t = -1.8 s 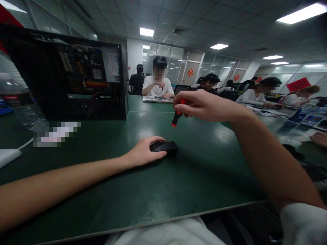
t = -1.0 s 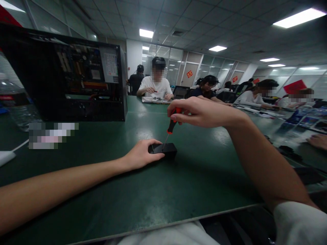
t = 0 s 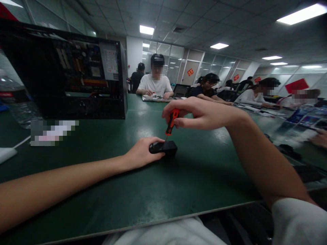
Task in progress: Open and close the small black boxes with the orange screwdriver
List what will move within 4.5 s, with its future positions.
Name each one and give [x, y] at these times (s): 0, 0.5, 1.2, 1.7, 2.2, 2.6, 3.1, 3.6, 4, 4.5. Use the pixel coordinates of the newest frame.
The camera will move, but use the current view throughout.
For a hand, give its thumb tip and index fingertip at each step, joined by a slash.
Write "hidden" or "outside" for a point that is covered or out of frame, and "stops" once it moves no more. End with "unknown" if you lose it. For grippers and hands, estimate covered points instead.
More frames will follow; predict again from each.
orange and black screwdriver: [171, 127] [173, 125] [178, 120] [178, 120] [183, 123] [189, 132] [195, 140] [196, 139] [194, 140] [189, 140]
right hand: [175, 124]/[163, 121] [173, 122]/[173, 121] [178, 116]/[177, 116] [179, 115]/[178, 116] [187, 125]/[181, 123] [196, 135]/[189, 132] [200, 141]/[195, 140] [200, 142]/[195, 141] [198, 142]/[193, 142] [193, 142]/[184, 140]

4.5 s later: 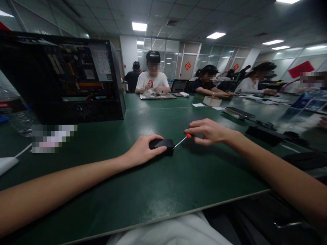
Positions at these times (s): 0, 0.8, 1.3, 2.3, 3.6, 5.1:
orange and black screwdriver: [189, 135] [190, 133] [192, 132] [178, 136] [172, 137] [175, 137]
flat black box lid: [163, 143] [163, 143] [163, 143] [162, 142] [164, 142] [149, 131]
left hand: [166, 148]/[165, 140] [166, 148]/[165, 140] [166, 148]/[165, 140] [162, 149]/[161, 141] [163, 150]/[163, 141] [149, 128]/[149, 136]
right hand: [192, 137]/[184, 135] [194, 135]/[187, 133] [195, 136]/[188, 134] [184, 139]/[176, 135] [177, 139]/[170, 135] [179, 140]/[174, 134]

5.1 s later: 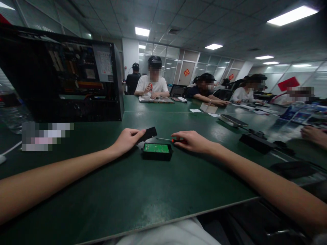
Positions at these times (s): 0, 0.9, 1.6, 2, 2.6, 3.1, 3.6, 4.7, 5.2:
small black box with circuit board: [157, 152] [216, 112] [230, 129] stops
flat black box lid: [147, 134] [162, 141] [170, 147] [168, 152] [232, 120] [229, 122] [228, 120] [231, 120] [232, 122]
left hand: [148, 131]/[147, 139] [161, 144]/[161, 144] [162, 152]/[163, 148] [160, 151]/[163, 150] [161, 155]/[165, 151] [178, 207]/[184, 170] [178, 208]/[183, 169] stops
right hand: [176, 144]/[171, 138] [214, 115]/[217, 106] [183, 121]/[175, 126] [171, 156]/[161, 153] [239, 121]/[238, 120] [230, 127]/[231, 126] [228, 128]/[230, 126] [236, 125]/[230, 124] unknown

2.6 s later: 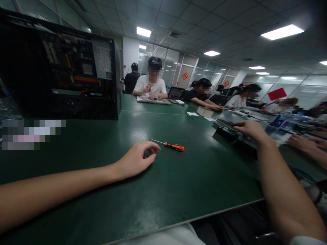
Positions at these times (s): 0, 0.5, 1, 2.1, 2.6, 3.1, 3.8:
small black box with circuit board: [248, 147] hidden hidden hidden hidden [249, 147] [191, 139]
flat black box lid: [249, 143] hidden hidden hidden hidden [251, 143] [191, 132]
left hand: [157, 158]/[162, 154] [172, 213]/[180, 174] [172, 214]/[179, 173] [172, 214]/[178, 174] [171, 217]/[179, 175] [171, 217]/[178, 175] [161, 168]/[159, 138]
right hand: [233, 127]/[233, 126] [224, 132]/[226, 131] [223, 133]/[224, 131] [230, 130]/[225, 129] unknown

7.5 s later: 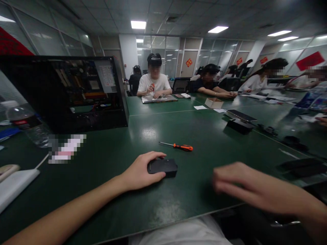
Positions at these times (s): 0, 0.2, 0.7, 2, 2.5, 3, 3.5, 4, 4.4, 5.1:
orange and black screwdriver: [179, 146] [176, 146] [168, 139] [176, 136] [167, 131] [168, 130] [167, 127] [168, 128] [163, 138] [172, 140]
small black box with circuit board: [163, 168] [167, 166] [165, 166] [168, 169] [163, 158] [162, 155] [160, 149] [160, 154] [160, 157] [161, 157]
flat black box lid: [163, 165] [167, 163] [165, 163] [167, 166] [162, 155] [161, 152] [159, 146] [159, 151] [159, 154] [160, 154]
left hand: [165, 175]/[167, 158] [172, 172]/[173, 159] [171, 171]/[170, 159] [172, 173]/[171, 159] [166, 162]/[162, 149] [163, 160]/[160, 150] [159, 152]/[160, 145] [160, 158]/[160, 150] [161, 162]/[161, 154] [161, 162]/[161, 149]
right hand: [205, 176]/[205, 181] [183, 150]/[176, 142] [168, 137]/[167, 138] [171, 129]/[171, 127] [165, 130]/[163, 130] [167, 130]/[163, 129] [168, 130]/[161, 127] [165, 128]/[166, 125] [160, 137]/[161, 133] [178, 142]/[169, 143]

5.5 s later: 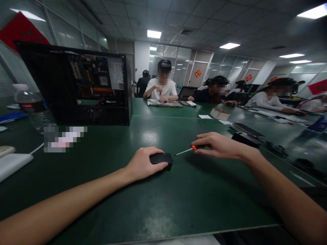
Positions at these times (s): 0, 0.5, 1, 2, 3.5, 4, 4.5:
orange and black screwdriver: [195, 148] [193, 148] [191, 150] [177, 157] [175, 150] [161, 149] [161, 149]
small black box with circuit board: [161, 162] [161, 163] [161, 162] [159, 161] [159, 164] [158, 164] [210, 138]
flat black box lid: [161, 158] [160, 158] [160, 158] [158, 156] [148, 143] [147, 148] [159, 155]
left hand: [167, 165]/[165, 156] [166, 164]/[165, 156] [166, 164]/[164, 155] [157, 163]/[157, 154] [148, 141]/[148, 150] [147, 148]/[147, 150] [159, 156]/[159, 157]
right hand: [195, 152]/[189, 149] [193, 155]/[187, 151] [192, 154]/[186, 150] [176, 161]/[174, 160] [177, 154]/[173, 150] [162, 174]/[157, 155] [214, 143]/[210, 133]

